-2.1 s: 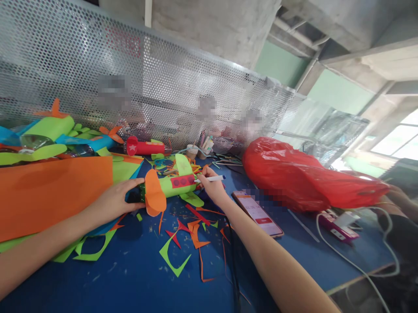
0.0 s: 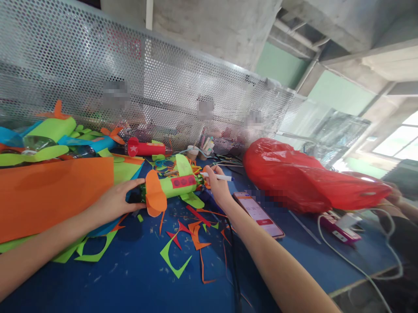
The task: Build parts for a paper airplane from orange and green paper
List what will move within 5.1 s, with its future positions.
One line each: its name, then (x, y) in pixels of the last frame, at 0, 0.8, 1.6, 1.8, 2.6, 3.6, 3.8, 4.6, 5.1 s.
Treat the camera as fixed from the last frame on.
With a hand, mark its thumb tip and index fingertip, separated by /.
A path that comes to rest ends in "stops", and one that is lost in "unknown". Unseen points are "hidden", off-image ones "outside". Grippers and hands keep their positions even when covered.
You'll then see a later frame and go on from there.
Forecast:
green and orange bottle airplane: (172, 186) (169, 172) (167, 175) (169, 173) (170, 173) (167, 174) (163, 171) (160, 169) (142, 151)
left hand: (147, 203)/(148, 181) (138, 187)/(135, 165) (136, 183)/(135, 162) (135, 182)/(136, 165) (133, 177)/(135, 166) (134, 180)/(134, 161) (128, 171)/(131, 161) (128, 171)/(127, 160) (109, 151)/(109, 145)
right hand: (206, 167)/(209, 175) (206, 167)/(208, 166) (202, 171)/(210, 170) (203, 170)/(210, 168) (201, 169)/(208, 170) (200, 169)/(208, 170) (207, 163)/(209, 168) (212, 163)/(212, 167) (214, 163)/(214, 164)

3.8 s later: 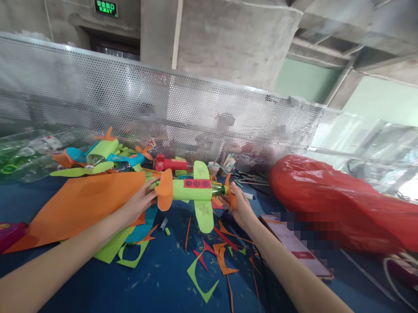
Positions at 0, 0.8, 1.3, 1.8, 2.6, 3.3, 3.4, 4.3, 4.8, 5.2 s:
green and orange bottle airplane: (188, 189) (185, 186) (171, 169) (149, 163) (116, 153) stops
white marker pen: (244, 195) (243, 194) (243, 193) (238, 194) (206, 210) (199, 218) (198, 219) (193, 220) (195, 205) (206, 191)
small marker cap: (164, 223) (164, 223) (164, 223) (164, 223) (162, 216) (178, 222) (180, 223) (178, 218) (182, 204) (207, 185)
left hand: (161, 188)/(161, 178) (160, 187)/(158, 176) (148, 170)/(146, 164) unknown
right hand: (230, 183)/(232, 188) (236, 183)/(235, 187) (238, 183)/(238, 184) (231, 183)/(231, 186) (209, 202)/(215, 209) (201, 208)/(209, 214) (199, 210)/(206, 216) (196, 213)/(199, 217) (202, 198)/(198, 203) (201, 198)/(201, 186)

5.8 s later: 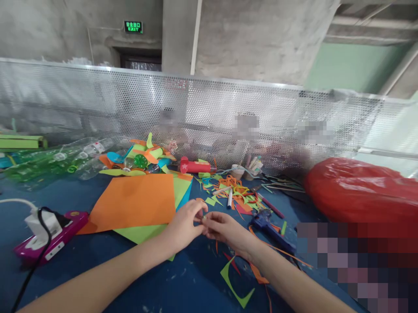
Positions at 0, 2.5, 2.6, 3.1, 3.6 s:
large orange paper sheet: (135, 202) (201, 232) (198, 236) (191, 233) (181, 244)
clear plastic bottle with red and white label: (89, 151) hidden (200, 185) (195, 187) (197, 187)
right hand: (202, 218)/(204, 224) (246, 227)/(228, 232) (248, 226)/(228, 231) (242, 241)/(226, 240) unknown

